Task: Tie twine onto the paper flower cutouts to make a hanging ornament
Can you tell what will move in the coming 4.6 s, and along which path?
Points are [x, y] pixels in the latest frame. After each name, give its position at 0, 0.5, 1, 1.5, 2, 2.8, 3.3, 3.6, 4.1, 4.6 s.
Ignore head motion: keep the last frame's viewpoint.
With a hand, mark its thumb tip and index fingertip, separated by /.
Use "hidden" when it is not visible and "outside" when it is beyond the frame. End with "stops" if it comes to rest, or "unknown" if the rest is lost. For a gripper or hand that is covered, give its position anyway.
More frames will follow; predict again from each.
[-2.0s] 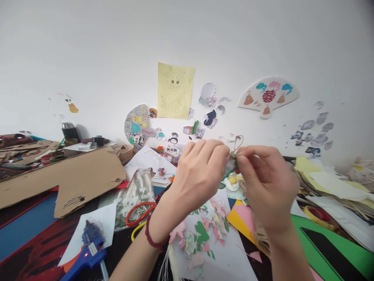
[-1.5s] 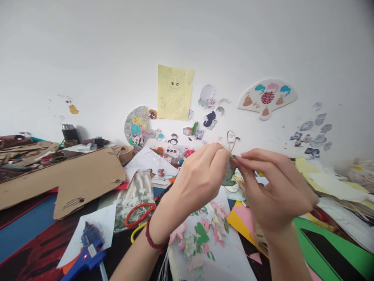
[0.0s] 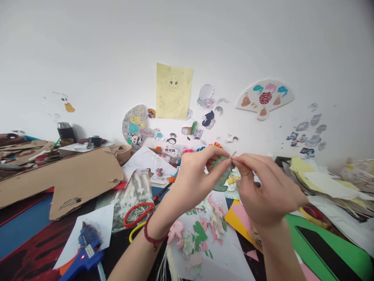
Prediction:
green paper cutout: [222, 173] [219, 171] [217, 164] [220, 167] [222, 158] [222, 161] [219, 164] [220, 167] [226, 177] [226, 176]
piece of twine: [233, 155] [235, 161] [232, 149] [231, 150] [238, 151] [233, 149] [229, 149] [230, 146] [236, 146] [231, 146]
left hand: [230, 163]/[233, 159] [231, 165]/[237, 164] [223, 157]/[223, 153] [220, 156]/[224, 159] [213, 150]/[216, 151] [215, 153]/[220, 158] [209, 155]/[215, 161] [215, 154]/[218, 158] [225, 159]/[227, 162] [221, 157]/[223, 159]
right hand: [241, 158]/[236, 161] [242, 162]/[241, 163] [235, 160]/[240, 156] [231, 162]/[230, 160] [235, 161]/[234, 160] [231, 164]/[228, 161] [228, 163]/[225, 162] [232, 156]/[232, 159] [233, 155]/[232, 156] [237, 156]/[235, 153]

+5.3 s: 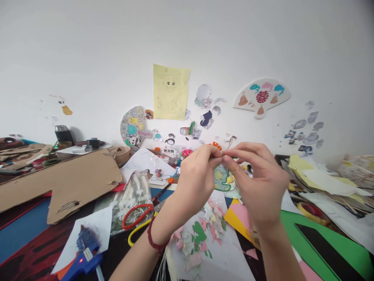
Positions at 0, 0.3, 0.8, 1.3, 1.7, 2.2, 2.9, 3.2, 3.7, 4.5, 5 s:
green paper cutout: [221, 177] [221, 178] [220, 178] [222, 179] [220, 177] [219, 173] [218, 171] [218, 170] [219, 178] [221, 173] [220, 177]
piece of twine: [229, 144] [230, 144] [228, 146] [225, 145] [224, 153] [223, 144] [224, 143] [221, 142] [224, 154] [233, 145] [230, 147]
right hand: [228, 155]/[225, 153] [227, 155]/[227, 156] [227, 156]/[224, 156] [228, 156]/[226, 158] [231, 155]/[225, 153] [228, 159]/[228, 157] [225, 157]/[225, 156] [226, 155]/[224, 156] [225, 159]/[225, 163] [230, 155]/[230, 156] [230, 157]/[229, 161]

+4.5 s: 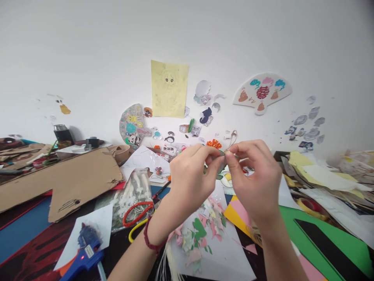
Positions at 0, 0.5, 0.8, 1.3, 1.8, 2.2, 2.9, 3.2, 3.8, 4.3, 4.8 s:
green paper cutout: [220, 170] [219, 174] [219, 178] [218, 177] [223, 186] [217, 188] [217, 187] [216, 187] [213, 188] [215, 190] [216, 193]
piece of twine: [231, 141] [228, 144] [227, 156] [225, 156] [223, 161] [223, 158] [226, 160] [226, 162] [222, 160] [223, 161] [224, 164]
left hand: [222, 157]/[220, 158] [223, 155]/[222, 158] [225, 158]/[225, 159] [228, 159]/[220, 162] [225, 161]/[220, 164] [224, 160]/[220, 163] [225, 162]/[222, 162] [226, 164]/[224, 164] [223, 163]/[218, 164] [222, 163]/[218, 166] [223, 162]/[219, 168]
right hand: [228, 152]/[228, 153] [229, 154]/[228, 157] [228, 156]/[227, 160] [228, 158]/[225, 162] [226, 162]/[223, 163] [228, 163]/[226, 168] [230, 161]/[230, 167] [228, 161]/[230, 168] [225, 162]/[226, 169] stops

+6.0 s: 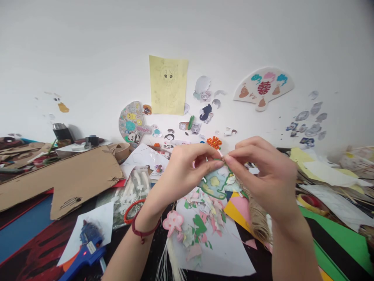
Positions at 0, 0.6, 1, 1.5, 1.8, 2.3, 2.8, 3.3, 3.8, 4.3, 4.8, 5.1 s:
green paper cutout: [214, 181] [214, 183] [214, 184] [212, 184] [212, 187] [214, 189] [212, 189] [212, 190] [211, 187] [215, 183] stops
right hand: [228, 158]/[228, 163] [228, 158]/[229, 165] [230, 158]/[226, 154] [228, 159]/[229, 166] [229, 161]/[230, 169] [228, 162]/[231, 171] [233, 164]/[222, 163] [236, 164]/[229, 167] [230, 166]/[231, 169] [230, 165]/[231, 171] [230, 164]/[232, 172] [230, 160]/[233, 170]

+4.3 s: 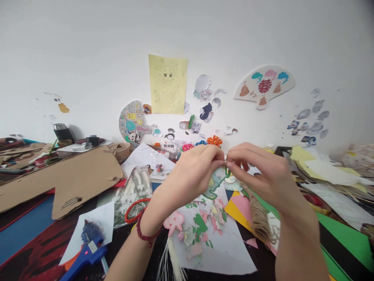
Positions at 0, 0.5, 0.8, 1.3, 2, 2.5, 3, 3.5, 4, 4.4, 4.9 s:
green paper cutout: [215, 183] [216, 184] [215, 182] [215, 177] [212, 175] [211, 178] [211, 180] [211, 179] [214, 182] stops
left hand: [223, 161]/[222, 164] [224, 161]/[222, 165] [222, 160]/[221, 164] [221, 156]/[221, 159] [221, 152]/[222, 153] [223, 158]/[222, 159] [224, 158]/[224, 158] [222, 159]/[224, 157] [223, 160]/[226, 161] [219, 159]/[229, 160] [217, 160]/[225, 160]
right hand: [230, 164]/[232, 170] [231, 163]/[233, 171] [231, 159]/[234, 169] [226, 162]/[225, 160] [227, 162]/[228, 161] [225, 164]/[225, 164] [225, 163]/[225, 164] [225, 163]/[225, 164] [227, 165]/[227, 165] stops

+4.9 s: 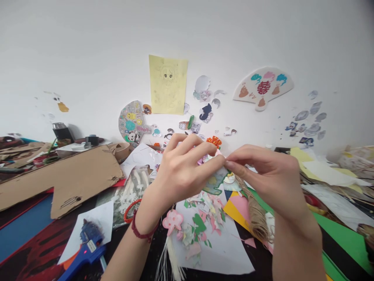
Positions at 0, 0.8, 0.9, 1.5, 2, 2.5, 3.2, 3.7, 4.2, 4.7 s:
left hand: [216, 160]/[224, 160] [222, 161]/[220, 162] [223, 162]/[220, 163] [228, 158]/[225, 162] [228, 159]/[224, 167] [232, 160]/[226, 166] [234, 163]/[226, 164] [228, 155]/[226, 159] [229, 162]/[228, 160] [229, 163]/[226, 162]
right hand: [226, 164]/[227, 166] [226, 166]/[228, 169] [227, 165]/[230, 168] [231, 162]/[233, 166] [229, 163]/[232, 167] [233, 167]/[236, 168] [233, 168]/[236, 169] [235, 165]/[238, 167] [233, 165]/[234, 167] [230, 165]/[232, 167]

